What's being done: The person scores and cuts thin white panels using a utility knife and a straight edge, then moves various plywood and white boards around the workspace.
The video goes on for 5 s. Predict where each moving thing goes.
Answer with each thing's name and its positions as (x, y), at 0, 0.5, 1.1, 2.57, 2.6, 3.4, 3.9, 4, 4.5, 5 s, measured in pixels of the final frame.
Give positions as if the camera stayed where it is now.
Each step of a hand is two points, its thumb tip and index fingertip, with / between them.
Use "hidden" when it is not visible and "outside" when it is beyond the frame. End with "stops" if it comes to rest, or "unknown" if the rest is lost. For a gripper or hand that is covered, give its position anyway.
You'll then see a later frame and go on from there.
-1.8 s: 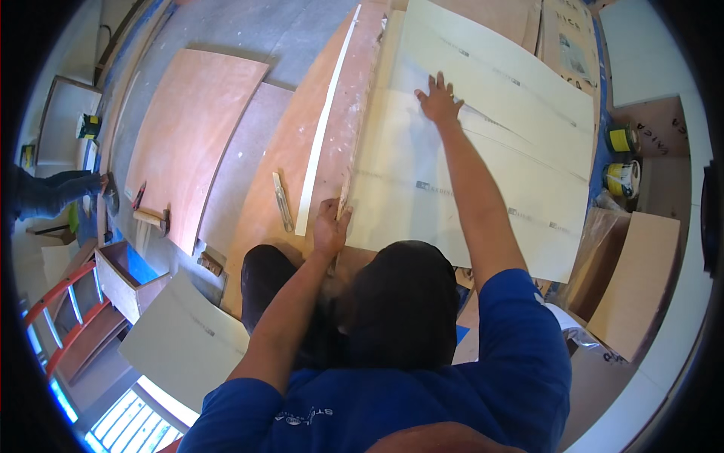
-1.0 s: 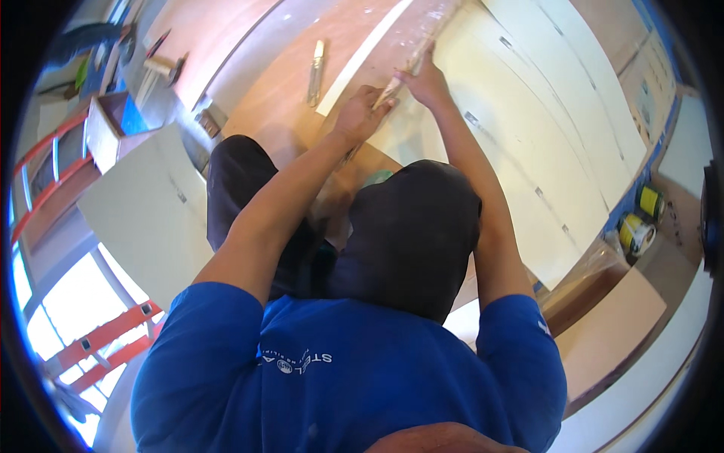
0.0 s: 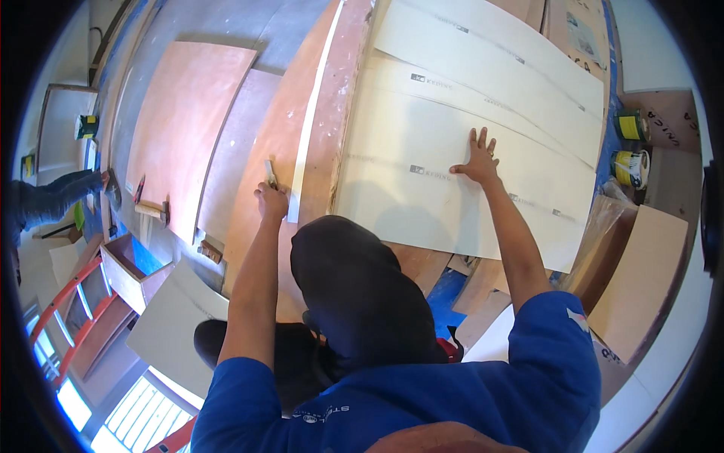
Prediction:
utility knife: (271, 181) (262, 172) (334, 15) (421, 62) (419, 58) outside outside outside outside (383, 2)
long wooden straight edge: (354, 96) (354, 96) (354, 96) (346, 95) (346, 97) (345, 121) (344, 123) (344, 124) (345, 119) (343, 115)
left hand: (283, 191)/(265, 187) (266, 174)/(259, 174) (343, 27)/(332, 28) (364, 19)/(352, 17) (361, 14)/(351, 13) (369, 15)/(365, 27) stops
right hand: (452, 174)/(475, 131) (450, 171)/(472, 127) (455, 182)/(477, 138) (423, 66)/(418, 70) (418, 63)/(413, 67) (384, 12)/(390, 10) (381, 5)/(388, 1) (380, 4)/(384, 3) outside/(380, 4) (379, 6)/(377, 14)

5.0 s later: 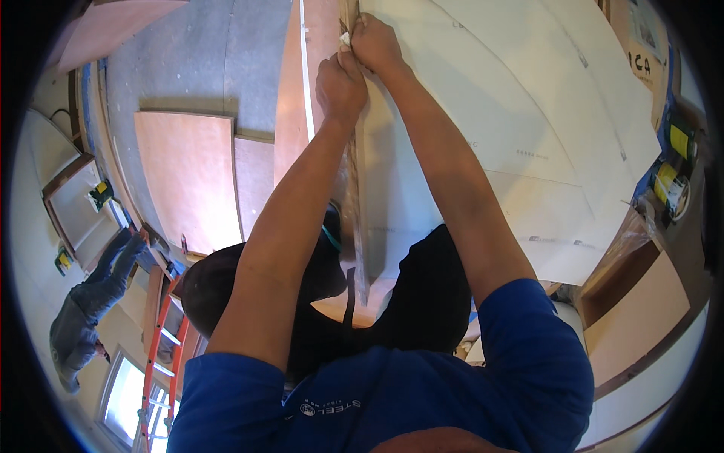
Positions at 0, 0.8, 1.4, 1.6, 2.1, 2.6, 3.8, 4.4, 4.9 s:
utility knife: (361, 25) (363, 71) (362, 112) (362, 124) (364, 161) (384, 178) (366, 5) (364, 21) (365, 59)
long wooden straight edge: (354, 127) (349, 133) (347, 140) (346, 141) (349, 150) (354, 136) (357, 123) (354, 129) (354, 132)
right hand: (359, 21)/(359, 28) (363, 75)/(363, 78) (365, 122)/(365, 116) (365, 136)/(366, 129) (368, 173)/(368, 162) (381, 194)/(383, 184) outside/(364, 5) (359, 9)/(362, 13) (361, 59)/(364, 62)

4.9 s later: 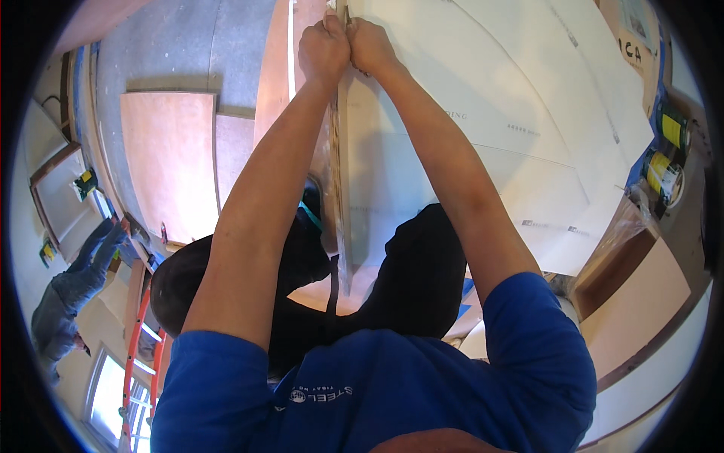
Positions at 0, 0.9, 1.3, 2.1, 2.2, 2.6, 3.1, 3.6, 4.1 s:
utility knife: (351, 32) (350, 75) (348, 111) (370, 139) (373, 76) outside outside (351, 7) (351, 64)
right hand: (346, 30)/(350, 35) (352, 80)/(352, 84) (352, 119)/(353, 118) (365, 149)/(369, 138) (373, 91)/(377, 85) outside outside (346, 12)/(353, 12) (351, 63)/(355, 68)

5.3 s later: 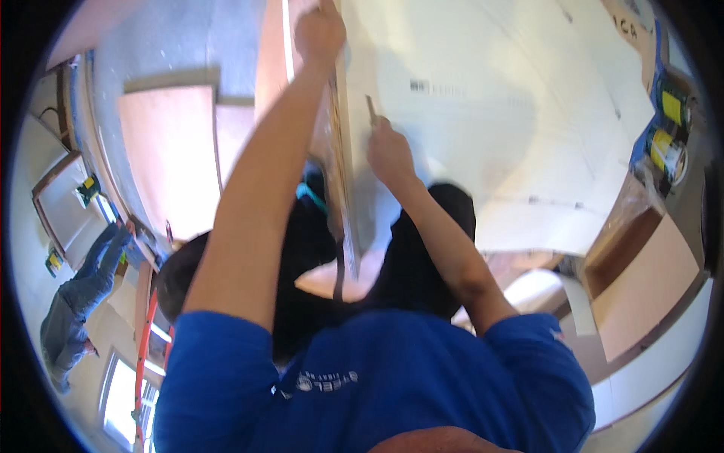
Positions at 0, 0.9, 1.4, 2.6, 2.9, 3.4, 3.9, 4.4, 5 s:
utility knife: (373, 118) outside outside (354, 130) (357, 126) outside outside outside (356, 49)
long wooden straight edge: (335, 91) (337, 80) (339, 79) (337, 97) (334, 93) (341, 77) (340, 80) stops
right hand: (371, 135)/(376, 130) outside outside (357, 141)/(361, 140) (360, 137)/(365, 136) outside outside outside (355, 48)/(359, 48)

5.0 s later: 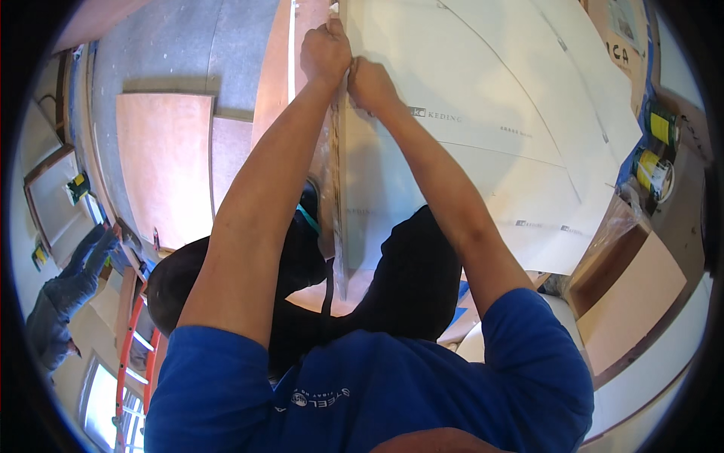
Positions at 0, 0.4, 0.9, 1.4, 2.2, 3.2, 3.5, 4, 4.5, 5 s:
utility knife: (354, 72) (350, 140) (372, 130) outside (352, 12) (349, 136) (349, 154) (379, 6) outside outside
left hand: (336, 19)/(334, 33) (333, 16)/(331, 35) (334, 19)/(336, 37) (338, 19)/(340, 34) (333, 18)/(334, 33) (332, 16)/(330, 32) (334, 13)/(332, 31) (345, 16)/(345, 32) stops
right hand: (353, 71)/(357, 72) (353, 149)/(356, 152) (371, 141)/(375, 139) outside (340, 12)/(349, 17) (352, 153)/(355, 151) (349, 170)/(353, 169) (374, 6)/(380, 10) outside outside

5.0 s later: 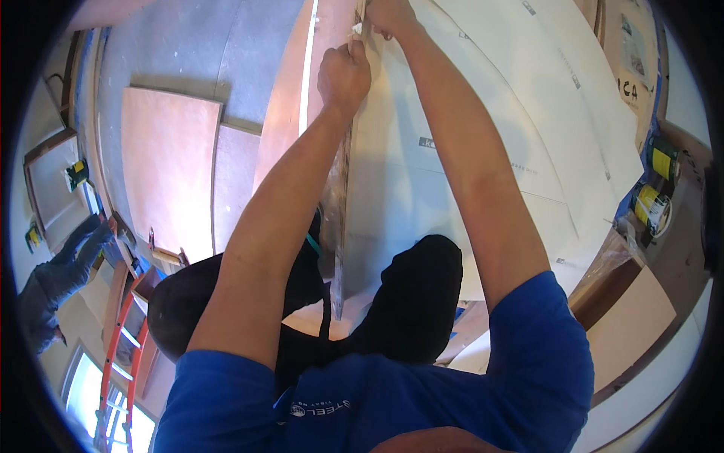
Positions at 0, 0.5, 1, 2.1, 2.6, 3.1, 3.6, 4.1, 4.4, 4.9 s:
utility knife: (376, 11) (365, 32) (361, 84) (366, 9) (364, 10) (363, 22) (356, 112) (363, 7) (363, 5) (359, 17)
left hand: (359, 40)/(356, 55) (349, 41)/(346, 54) (344, 41)/(343, 55) (346, 46)/(343, 57) (345, 39)/(343, 59) (342, 44)/(338, 58) (342, 44)/(339, 57) (341, 46)/(341, 57) (345, 43)/(342, 56) (338, 44)/(337, 62)
right hand: (370, 8)/(378, 11) (357, 38)/(365, 39) (357, 87)/(363, 87) (361, 10)/(367, 12) (360, 15)/(367, 19) (358, 38)/(362, 40) (357, 120)/(362, 119) (359, 14)/(364, 14) (357, 12)/(362, 11) (350, 13)/(354, 20)

